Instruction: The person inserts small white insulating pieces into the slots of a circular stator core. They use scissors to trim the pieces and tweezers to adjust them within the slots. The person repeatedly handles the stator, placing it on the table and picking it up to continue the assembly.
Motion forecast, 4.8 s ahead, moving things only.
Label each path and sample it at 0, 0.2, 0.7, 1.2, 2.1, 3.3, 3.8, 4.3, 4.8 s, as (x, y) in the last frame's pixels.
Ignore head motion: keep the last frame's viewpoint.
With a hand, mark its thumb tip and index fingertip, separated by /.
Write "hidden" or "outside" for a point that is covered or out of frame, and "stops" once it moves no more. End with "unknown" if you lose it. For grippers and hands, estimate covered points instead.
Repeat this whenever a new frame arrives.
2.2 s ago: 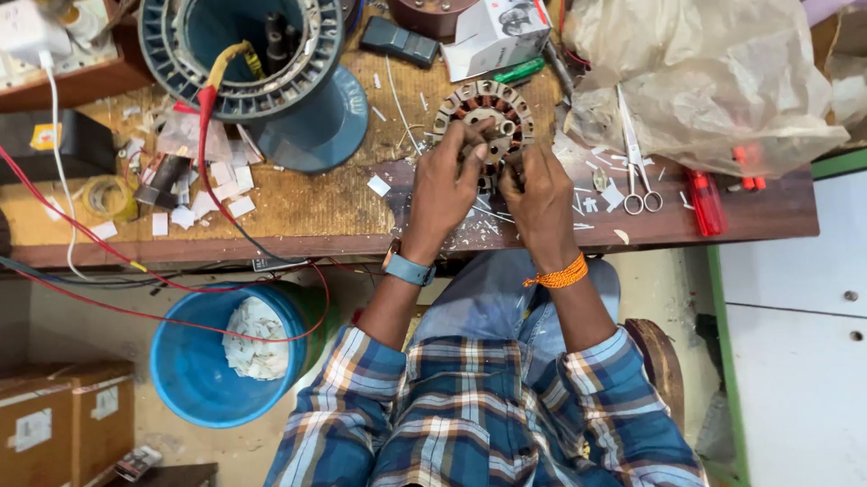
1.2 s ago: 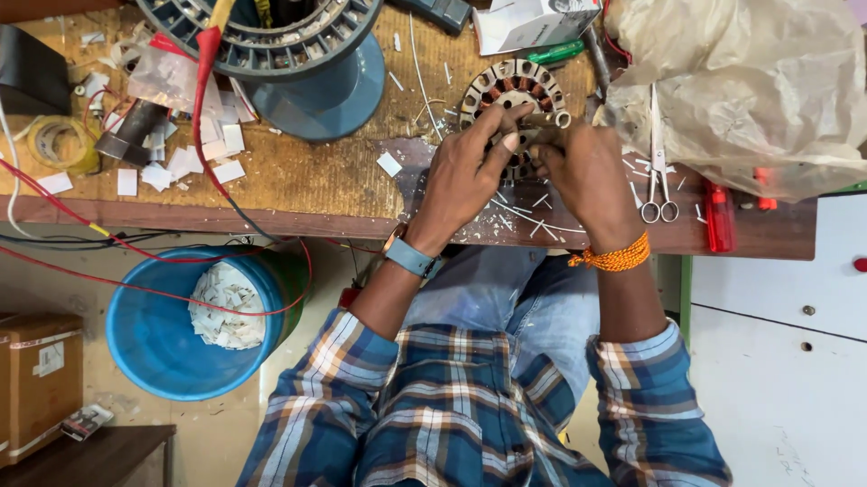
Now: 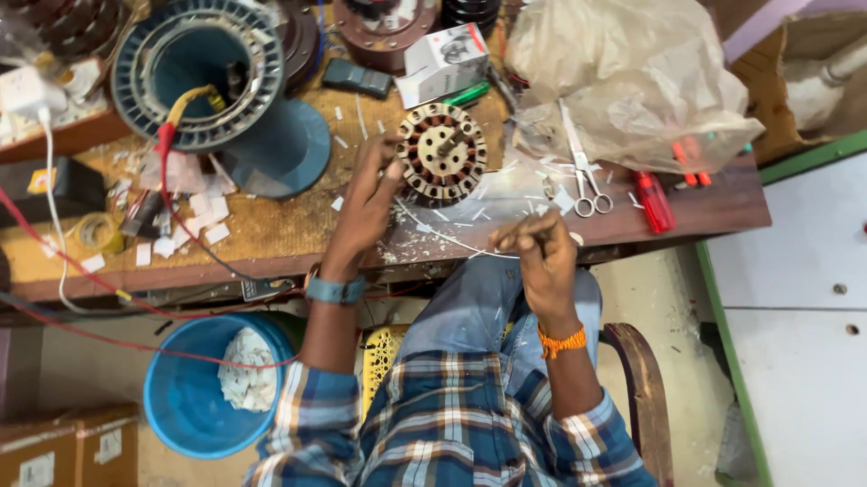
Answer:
left hand: (399, 157)/(402, 160) (398, 188)/(403, 194) (405, 271)/(405, 270) (405, 239)/(408, 245) (406, 187)/(389, 161) (449, 211)/(454, 176) (474, 200)/(466, 168) (477, 204)/(466, 165) (473, 208)/(478, 174)
right hand: (521, 235)/(528, 235) (530, 262)/(531, 256) (568, 270)/(569, 272) (428, 242)/(426, 217) (508, 239)/(504, 244) (520, 216)/(515, 216) (526, 224)/(522, 223) (499, 196)/(502, 197) (496, 200)/(502, 199)

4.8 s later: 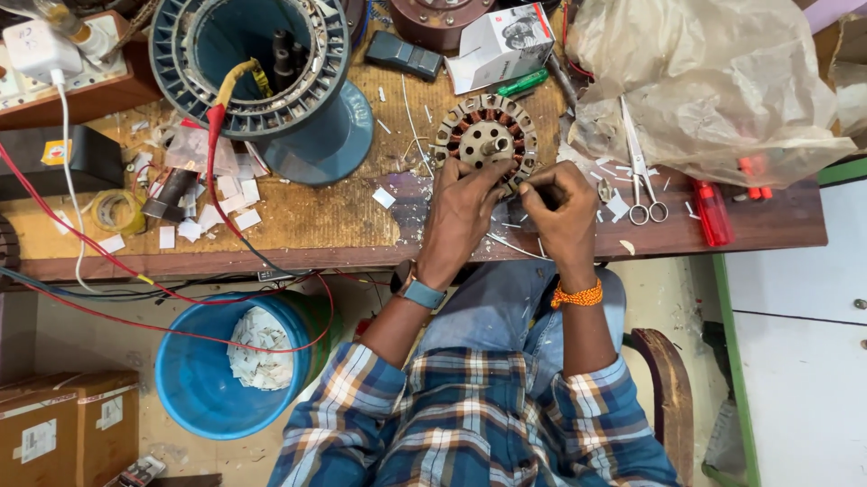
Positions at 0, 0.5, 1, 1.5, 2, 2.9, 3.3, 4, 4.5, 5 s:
circular stator core with copper windings: (485, 145) (483, 143) (481, 144) (478, 142) (477, 140) (476, 135) (477, 128) stops
left hand: (499, 193)/(509, 159) (501, 188)/(509, 172) (498, 191)/(504, 172) (495, 188)/(503, 170) (495, 185)/(501, 169) (492, 178)/(500, 162) (500, 165)/(504, 150) (499, 162)/(505, 149) (502, 159)/(510, 147) (494, 158)/(498, 146)
right hand: (523, 187)/(529, 186) (518, 190)/(522, 186) (514, 189)/(518, 185) (513, 186)/(518, 185) (517, 191)/(537, 152) (559, 168)/(554, 160) (534, 182)/(535, 153) (528, 179)/(538, 151) (533, 163)/(539, 120) (529, 171)/(540, 132)

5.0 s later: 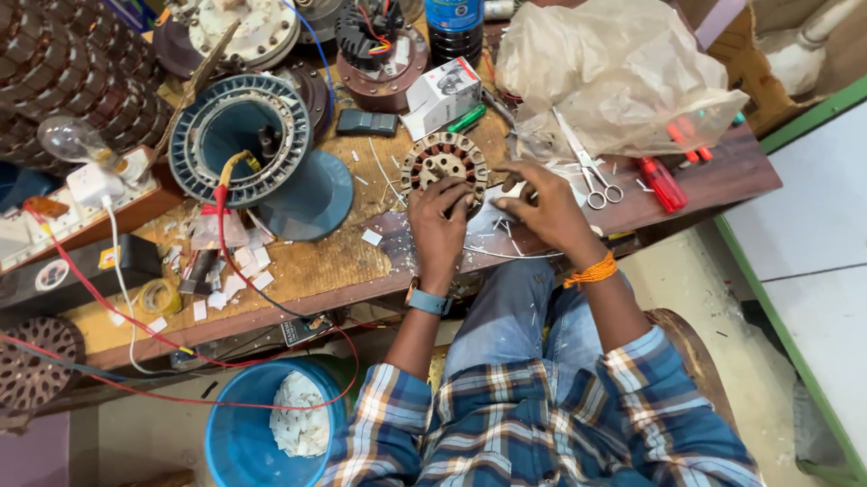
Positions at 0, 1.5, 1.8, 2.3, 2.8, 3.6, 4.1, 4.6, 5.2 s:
steel scissors: (585, 162) (585, 162) (585, 162) (585, 162) (585, 162) (585, 162) (585, 162) (585, 162) (600, 143)
left hand: (467, 198)/(468, 187) (475, 217)/(474, 205) (476, 214)/(475, 204) (480, 209)/(479, 197) (477, 208)/(476, 200) (474, 210)/(474, 202) (476, 209)/(475, 204) (479, 210)/(476, 204) (442, 166)/(417, 156)
right hand: (498, 201)/(498, 167) (507, 253)/(486, 231) (497, 254)/(496, 235) (504, 247)/(491, 213) (508, 213)/(503, 178) (506, 224)/(507, 205) (504, 205)/(504, 183) (613, 162)/(614, 161) (587, 157)/(602, 125)

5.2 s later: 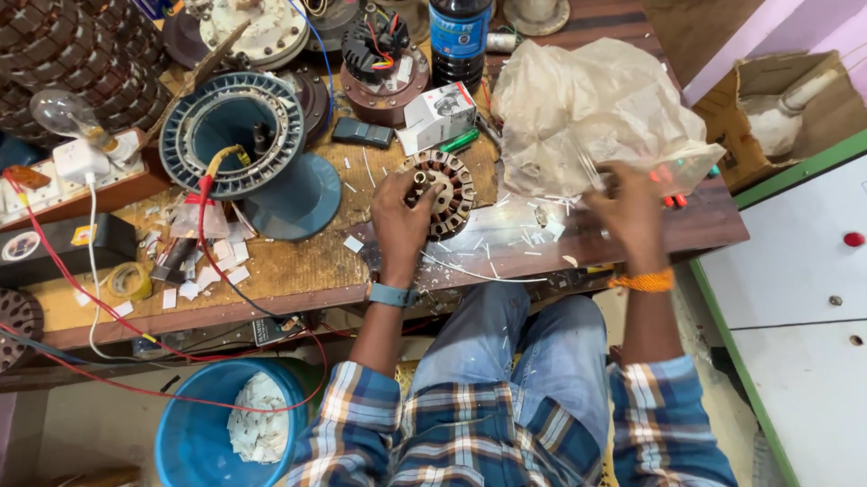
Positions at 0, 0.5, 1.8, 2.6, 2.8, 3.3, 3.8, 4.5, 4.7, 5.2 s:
steel scissors: (595, 179) (631, 311) (523, 359) (534, 352) (535, 350) (534, 348) (531, 350) (535, 348) (542, 347) (462, 316)
left hand: (441, 183)/(418, 170) (438, 207)/(427, 184) (404, 233)/(393, 229) (388, 262)/(384, 237) (376, 271)/(384, 251) (391, 261)/(398, 260) (382, 284)/(390, 279) (396, 290)/(398, 283) (405, 293)/(407, 295) (429, 306)/(433, 312)
right hand: (581, 191)/(598, 162) (657, 335)/(658, 318) (517, 349)/(506, 340) (525, 343)/(515, 336) (525, 340)/(515, 332) (524, 338)/(516, 332) (525, 343)/(515, 337) (532, 346)/(530, 334) (537, 350)/(532, 339) (472, 328)/(473, 307)

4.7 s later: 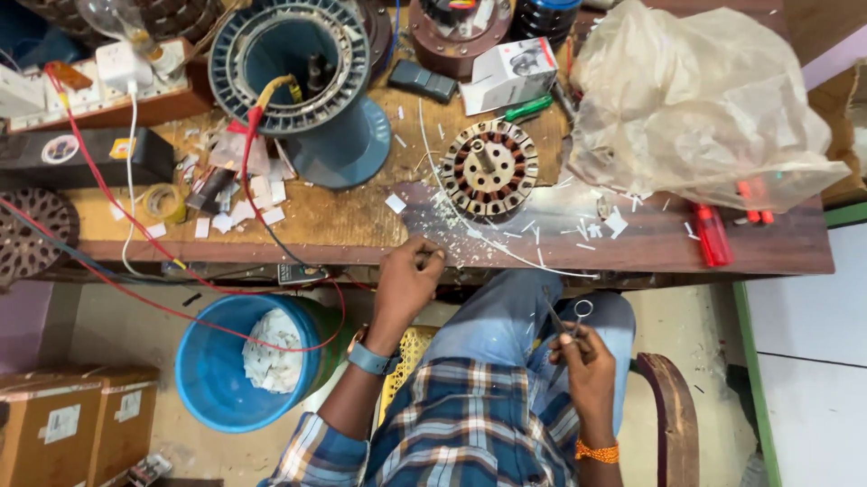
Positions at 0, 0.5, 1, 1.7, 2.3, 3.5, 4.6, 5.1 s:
steel scissors: (570, 334) (503, 290) (501, 286) (496, 276) (488, 287) (552, 231) (543, 270) (505, 277)
long white insulating strip: (465, 223) (465, 223) (465, 223) (465, 223) (465, 223) (465, 223) (449, 233) (440, 227)
left hand: (439, 254)/(440, 255) (461, 271)/(463, 277) (460, 278)/(460, 286) (458, 279)/(462, 285) (458, 278)/(462, 284) (434, 264)/(438, 268) (495, 284)/(511, 273) (470, 265)/(482, 271)
right hand: (561, 334)/(557, 321) (502, 302)/(507, 281) (497, 291)/(503, 272) (492, 281)/(490, 274) (488, 283)/(487, 270) (535, 235)/(545, 241) (526, 272)/(530, 274) (497, 278)/(499, 275)

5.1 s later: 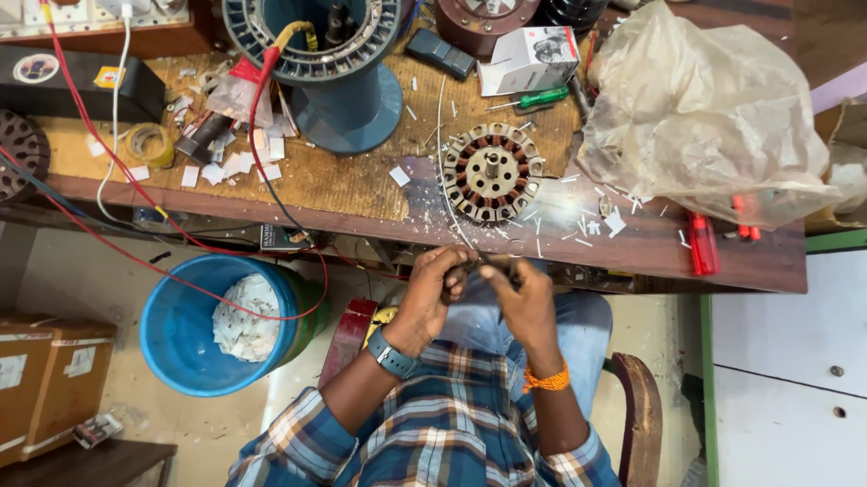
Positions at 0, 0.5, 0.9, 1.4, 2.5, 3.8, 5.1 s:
circular stator core with copper windings: (490, 172) (490, 172) (490, 172) (490, 172) (501, 194) (495, 203) (491, 203)
steel scissors: (496, 268) (479, 270) (477, 279) (600, 141) (565, 132) stops
left hand: (462, 253)/(473, 259) (455, 279)/(463, 286) (458, 290)/(465, 297) (465, 299)/(474, 304) (456, 230)/(469, 224) (497, 260)/(497, 246) (499, 252)/(504, 216)
right hand: (487, 268)/(488, 266) (485, 282)/(483, 265) (491, 284)/(489, 273) (633, 120)/(642, 94) (507, 294)/(509, 293) (545, 326)/(540, 327) (518, 247)/(531, 250)

